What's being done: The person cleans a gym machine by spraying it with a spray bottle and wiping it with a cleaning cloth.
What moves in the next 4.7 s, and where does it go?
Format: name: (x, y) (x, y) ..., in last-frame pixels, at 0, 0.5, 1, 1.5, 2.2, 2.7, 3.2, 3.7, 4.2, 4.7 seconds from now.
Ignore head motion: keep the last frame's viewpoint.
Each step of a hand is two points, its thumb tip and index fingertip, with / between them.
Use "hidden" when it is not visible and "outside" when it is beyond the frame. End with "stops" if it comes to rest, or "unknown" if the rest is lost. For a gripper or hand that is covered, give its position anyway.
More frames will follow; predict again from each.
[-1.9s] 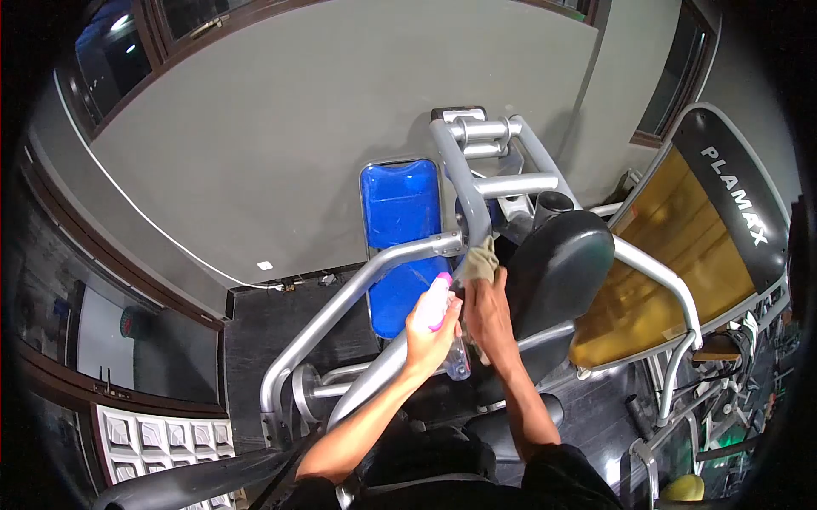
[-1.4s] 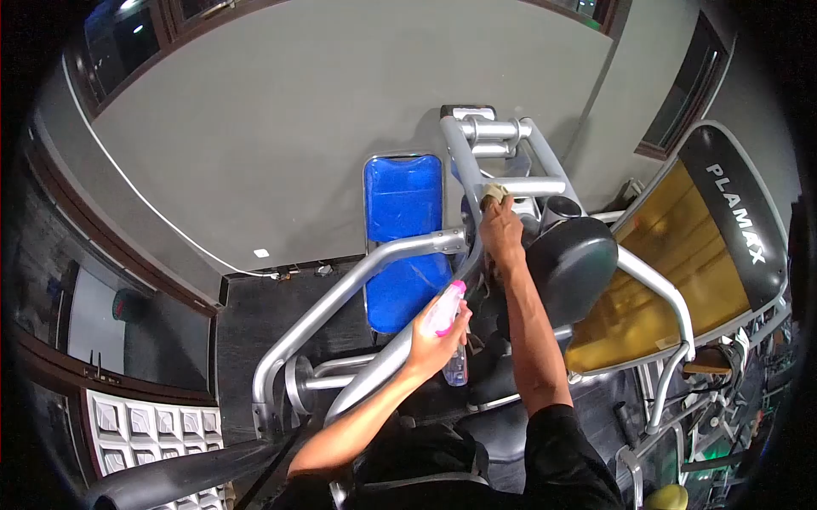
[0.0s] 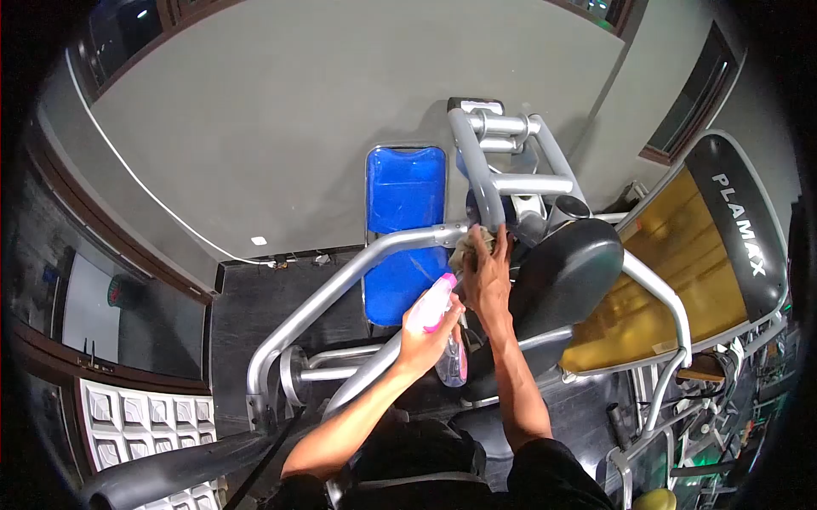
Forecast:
clear spray bottle with pink and white trigger: (443, 328) (443, 327) (437, 323) (438, 324) (443, 328) (447, 330) (443, 319) (441, 329) (413, 372) (329, 445)
beige cleaning cloth: (470, 251) (499, 183) (483, 201) (475, 245) (494, 214) (498, 174) (504, 224) (485, 274) (464, 284) (379, 394)
left hand: (457, 308)/(453, 281) (462, 309)/(460, 299) (457, 306)/(455, 292) (454, 306)/(453, 291) (454, 312)/(452, 288) (461, 313)/(461, 293) (453, 296)/(453, 283) (454, 299)/(455, 287) (440, 356)/(445, 343) (339, 431)/(349, 414)
right hand: (472, 258)/(478, 228) (513, 182)/(515, 167) (480, 212)/(497, 183) (482, 246)/(482, 228) (465, 222)/(470, 222) (494, 174)/(496, 170) (504, 216)/(502, 215) (477, 295)/(481, 282) (467, 296)/(469, 276) (388, 391)/(369, 380)

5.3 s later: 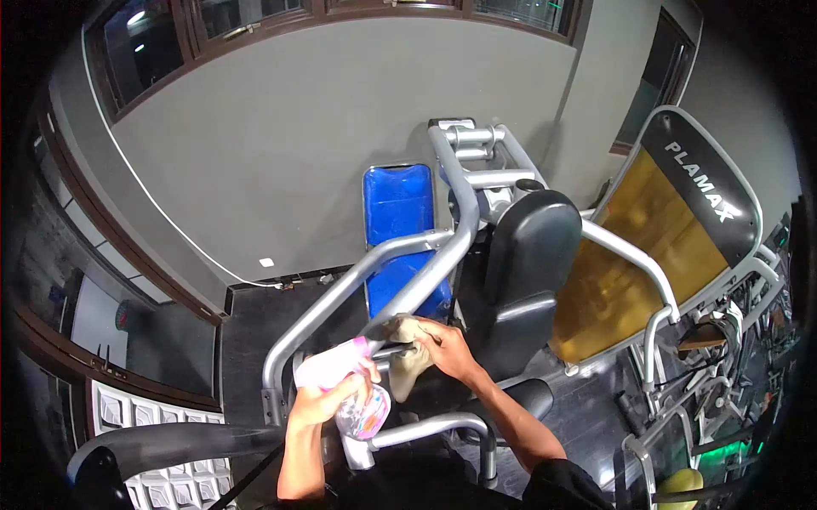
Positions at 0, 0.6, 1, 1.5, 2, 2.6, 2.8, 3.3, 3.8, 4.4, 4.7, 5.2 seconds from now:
clear spray bottle with pink and white trigger: (350, 386) (417, 399) (436, 411) (492, 420) (524, 398) (531, 367) (534, 353) (524, 348) (518, 337) stops
beige cleaning cloth: (408, 353) (445, 334) (464, 343) (526, 371) (581, 390) (589, 372) (584, 354) (548, 218) (549, 204) (534, 210) (531, 214) (560, 258)
left hand: (359, 379)/(369, 369) (438, 398)/(427, 370) (450, 411)/(453, 390) (501, 415)/(500, 400) (540, 377)/(537, 373) (541, 349)/(537, 354) (545, 341)/(540, 335) (537, 332)/(533, 333) (529, 322)/(526, 322) (536, 320)/(532, 318) (526, 327)/(521, 324) (533, 326)/(528, 326)
right hand: (418, 336)/(411, 322) (463, 341)/(434, 339) (480, 354)/(454, 352) (548, 368)/(524, 355) (608, 375)/(591, 363) (614, 356)/(598, 346) (602, 339)/(586, 330) (543, 232)/(545, 212) (551, 211)/(548, 195) (527, 211)/(520, 205) (536, 211)/(529, 200) (580, 220)/(577, 221)

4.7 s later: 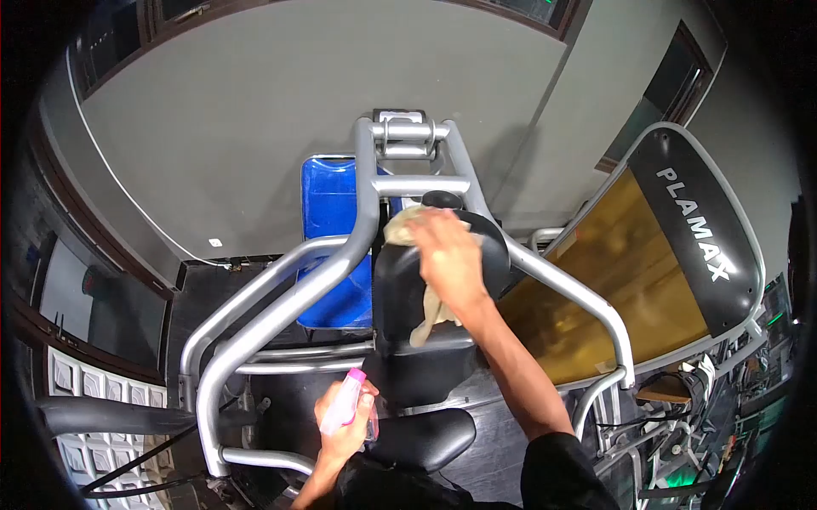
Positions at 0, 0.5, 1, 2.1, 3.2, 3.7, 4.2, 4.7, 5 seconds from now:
clear spray bottle with pink and white trigger: (350, 407) (355, 410) (348, 409) (339, 412) (341, 413) (343, 409) (348, 412) (386, 425) (381, 428)
beige cleaning cloth: (417, 245) (480, 296) (483, 255) (392, 298) (443, 304) (436, 274) (477, 270) (466, 344) (489, 327)
left hand: (370, 394)/(365, 389) (377, 397)/(373, 394) (365, 394)/(363, 391) (355, 394)/(353, 392) (358, 394)/(356, 393) (355, 392)/(354, 389) (356, 395)/(355, 393) (395, 409)/(389, 406) (390, 414)/(385, 410)
right hand: (426, 242)/(416, 225) (515, 252)/(513, 252) (467, 248)/(465, 223) (372, 260)/(375, 258) (466, 254)/(457, 237) (420, 229)/(421, 216) (496, 224)/(495, 217) (482, 321)/(474, 316) (505, 300)/(502, 288)

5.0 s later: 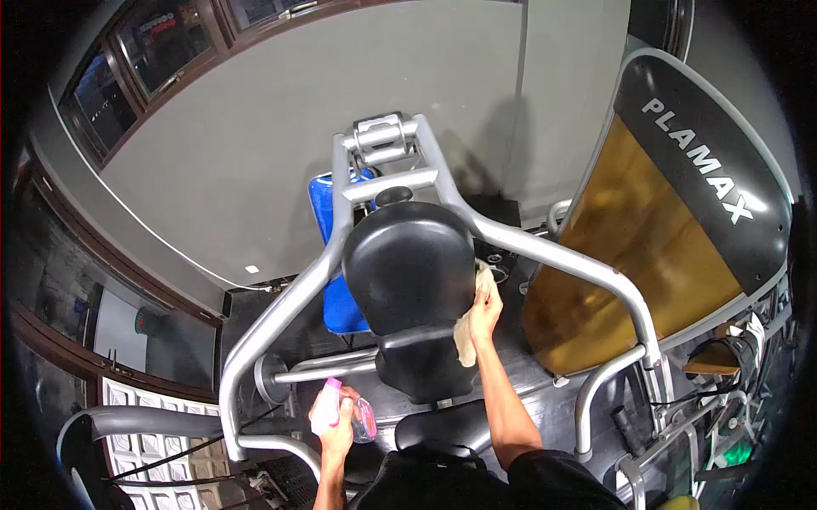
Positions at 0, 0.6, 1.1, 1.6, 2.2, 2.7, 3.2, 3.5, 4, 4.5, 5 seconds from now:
clear spray bottle with pink and white trigger: (341, 411) (329, 408) (321, 409) (320, 407) (324, 411) (322, 413) (319, 398) (335, 369) (342, 351) (336, 352) (328, 355)
beige cleaning cloth: (472, 312) (390, 276) (430, 255) (401, 278) (422, 294) (430, 297) (397, 278) (442, 290) (434, 278) (423, 274) (369, 280)
left hand: (349, 398)/(347, 395) (336, 397)/(336, 393) (331, 397)/(329, 394) (331, 395)/(329, 393) (337, 401)/(336, 399) (335, 408)/(334, 401) (335, 389)/(334, 383) (350, 359)/(351, 354) (354, 336)/(354, 324) (347, 335)/(349, 333) (342, 340)/(342, 338)
right hand: (484, 283)/(483, 270) (340, 282)/(329, 262) (440, 257)/(433, 242) (408, 266)/(410, 260) (436, 268)/(438, 255) (445, 274)/(452, 254) (398, 293)/(401, 273) (448, 274)/(455, 259) (450, 266)/(477, 237) (424, 277)/(439, 233) (387, 294)/(365, 272)

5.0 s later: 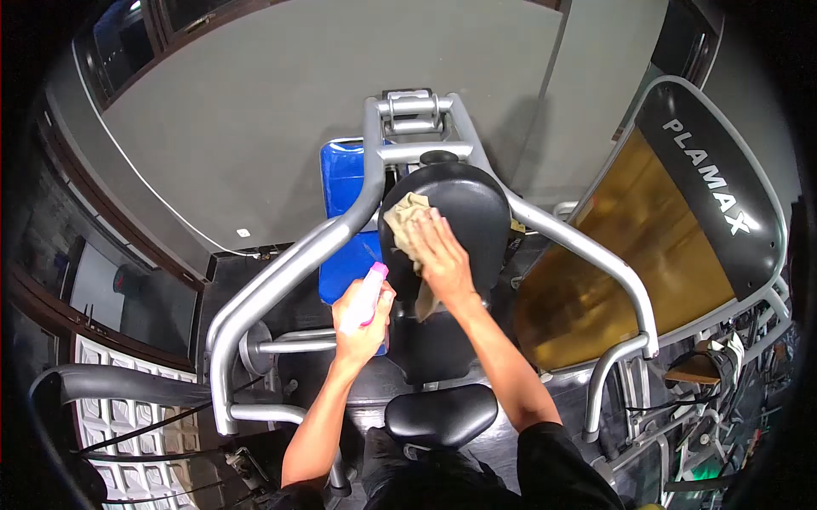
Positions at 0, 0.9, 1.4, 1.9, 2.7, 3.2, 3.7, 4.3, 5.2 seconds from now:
clear spray bottle with pink and white trigger: (369, 307) (377, 330) (362, 331) stops
beige cleaning cloth: (412, 235) (465, 252) (393, 258) (483, 286) (414, 301) (433, 251) (459, 268) (454, 314) (475, 312)
left hand: (388, 291)/(387, 289) (394, 309)/(391, 310) (377, 310)/(374, 308) (377, 312)/(370, 291) (375, 314)/(375, 311) (379, 314)/(376, 313) (380, 315)/(377, 314) (375, 313)/(370, 295) (376, 314)/(370, 293)
right hand: (427, 252)/(412, 224) (483, 258)/(476, 230) (423, 275)/(404, 258) (491, 292)/(504, 267) (434, 311)/(419, 299) (443, 270)/(431, 249) (463, 282)/(464, 258) (467, 325)/(467, 303) (487, 324)/(487, 299)

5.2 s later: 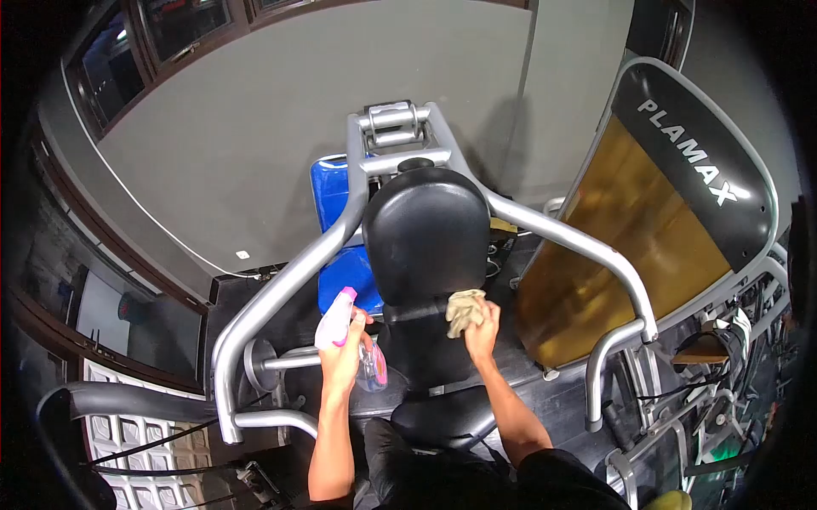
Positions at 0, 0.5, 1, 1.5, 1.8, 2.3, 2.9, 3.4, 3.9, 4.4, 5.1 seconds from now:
beige cleaning cloth: (466, 311) (478, 219) (485, 289) (440, 193) (390, 187) (410, 156) (454, 238) (508, 261) (496, 248) (477, 291) (457, 307)
left hand: (361, 315)/(356, 295) (359, 314)/(351, 295) (358, 314)/(359, 313) (358, 314)/(353, 298) (354, 313)/(356, 313) (355, 313)/(354, 310) (355, 314)/(349, 296) (352, 311)/(352, 305) (356, 314)/(347, 294) (353, 312)/(353, 309) (356, 312)/(357, 311)
right hand: (479, 323)/(477, 298) (482, 239)/(488, 214) (489, 295)/(490, 283) (462, 205)/(445, 176) (384, 197)/(366, 190) (431, 151)/(414, 140) (467, 270)/(451, 255) (523, 261)/(522, 248) (496, 263)/(497, 247) (477, 308)/(486, 288) (452, 326)/(451, 320)

